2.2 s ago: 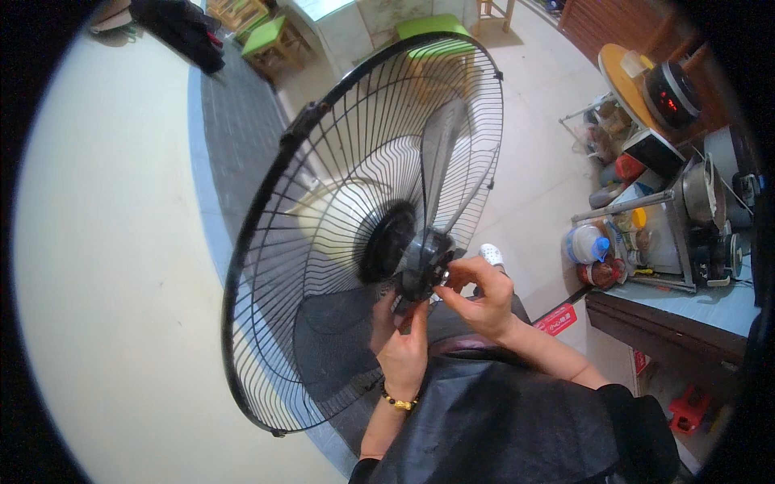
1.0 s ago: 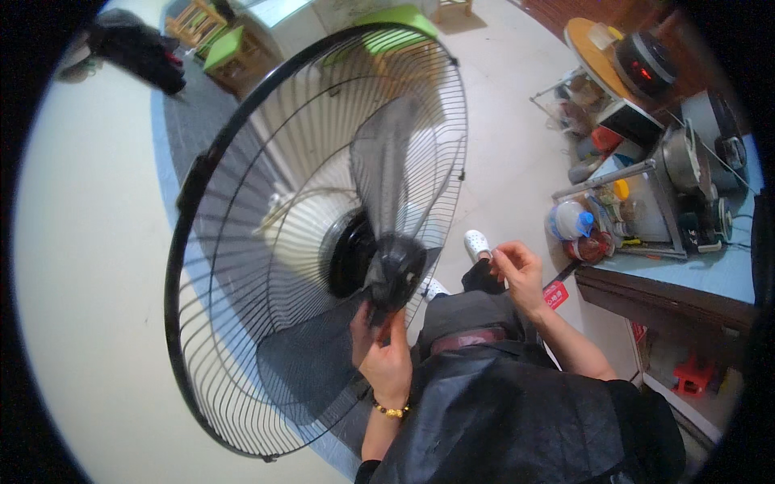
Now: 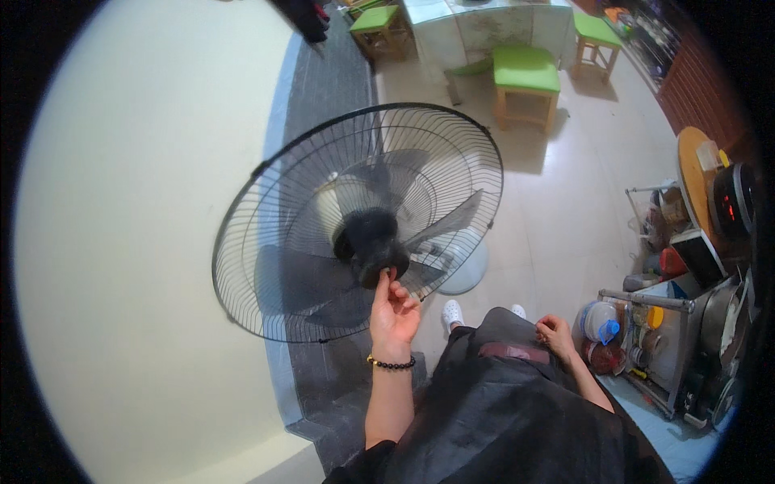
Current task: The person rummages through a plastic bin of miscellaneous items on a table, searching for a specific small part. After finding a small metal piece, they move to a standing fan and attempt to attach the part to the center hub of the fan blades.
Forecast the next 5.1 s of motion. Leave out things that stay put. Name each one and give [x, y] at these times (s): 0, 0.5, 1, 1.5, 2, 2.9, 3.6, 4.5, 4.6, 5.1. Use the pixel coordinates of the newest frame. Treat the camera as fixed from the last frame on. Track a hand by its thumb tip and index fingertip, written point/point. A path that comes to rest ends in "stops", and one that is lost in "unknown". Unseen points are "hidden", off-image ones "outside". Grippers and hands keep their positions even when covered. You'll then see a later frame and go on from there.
small silver metal nut: hidden hidden hidden hidden [441, 286] [413, 266] [403, 268] [406, 278] [406, 279] [414, 285]
small dark metal piece: [389, 271] [385, 272] [386, 269] [386, 269] [383, 280] [379, 304] [374, 293] [368, 290] [368, 290] hidden
left hand: [378, 272]/[388, 269] [393, 267]/[388, 273] [396, 262]/[389, 268] [393, 264]/[387, 269] [400, 282]/[389, 270] [405, 306]/[404, 298] [395, 310]/[394, 302] [395, 308]/[387, 291] stops
right hand: [537, 324]/[537, 328] [539, 316]/[539, 320] [543, 318]/[543, 320] [544, 317]/[544, 318] [444, 294]/[447, 281] [419, 269]/[418, 263] [403, 275]/[410, 269] [409, 281]/[412, 271] [409, 281]/[412, 270] [411, 290]/[415, 280]

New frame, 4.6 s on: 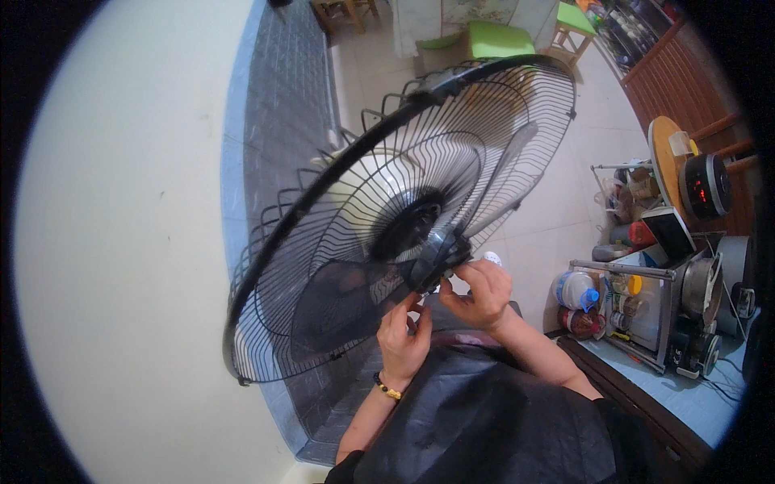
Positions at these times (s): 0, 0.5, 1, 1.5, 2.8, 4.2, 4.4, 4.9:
small silver metal nut: [446, 276] [454, 282] [444, 326] [441, 330] hidden hidden hidden hidden
left hand: [424, 309]/[414, 291] [427, 305]/[417, 286] [442, 333]/[440, 316] [439, 335]/[436, 320] [442, 341]/[446, 325] [268, 336]/[263, 323] stops
right hand: [446, 277]/[456, 266] [450, 287]/[458, 276] [451, 313]/[439, 327] [449, 314]/[436, 331] [449, 336]/[441, 327] [421, 277]/[466, 217] [423, 277]/[466, 217] [434, 271]/[470, 225]

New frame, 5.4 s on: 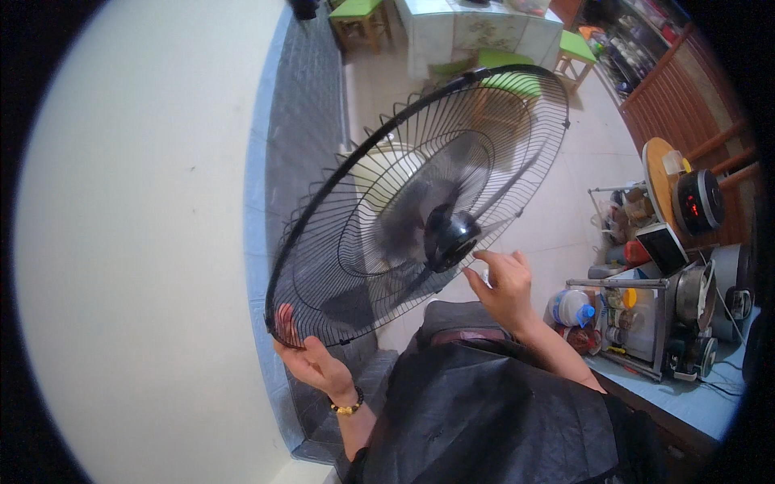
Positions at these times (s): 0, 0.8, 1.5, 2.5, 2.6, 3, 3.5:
translucent gray fan blade assembly with black hub: [449, 238] [433, 244] hidden hidden hidden hidden hidden
left hand: [300, 338]/[277, 316] [423, 362]/[415, 350] [579, 216]/[592, 222] [561, 47]/[561, 52] [561, 37]/[561, 42] [546, 14]/[544, 14] [539, 10]/[536, 8]
right hand: [470, 270]/[476, 260] [444, 270]/[458, 265] [614, 222]/[618, 219] [619, 106]/[619, 108] [615, 101]/[615, 103] [603, 57]/[602, 57] [577, 42]/[574, 41]

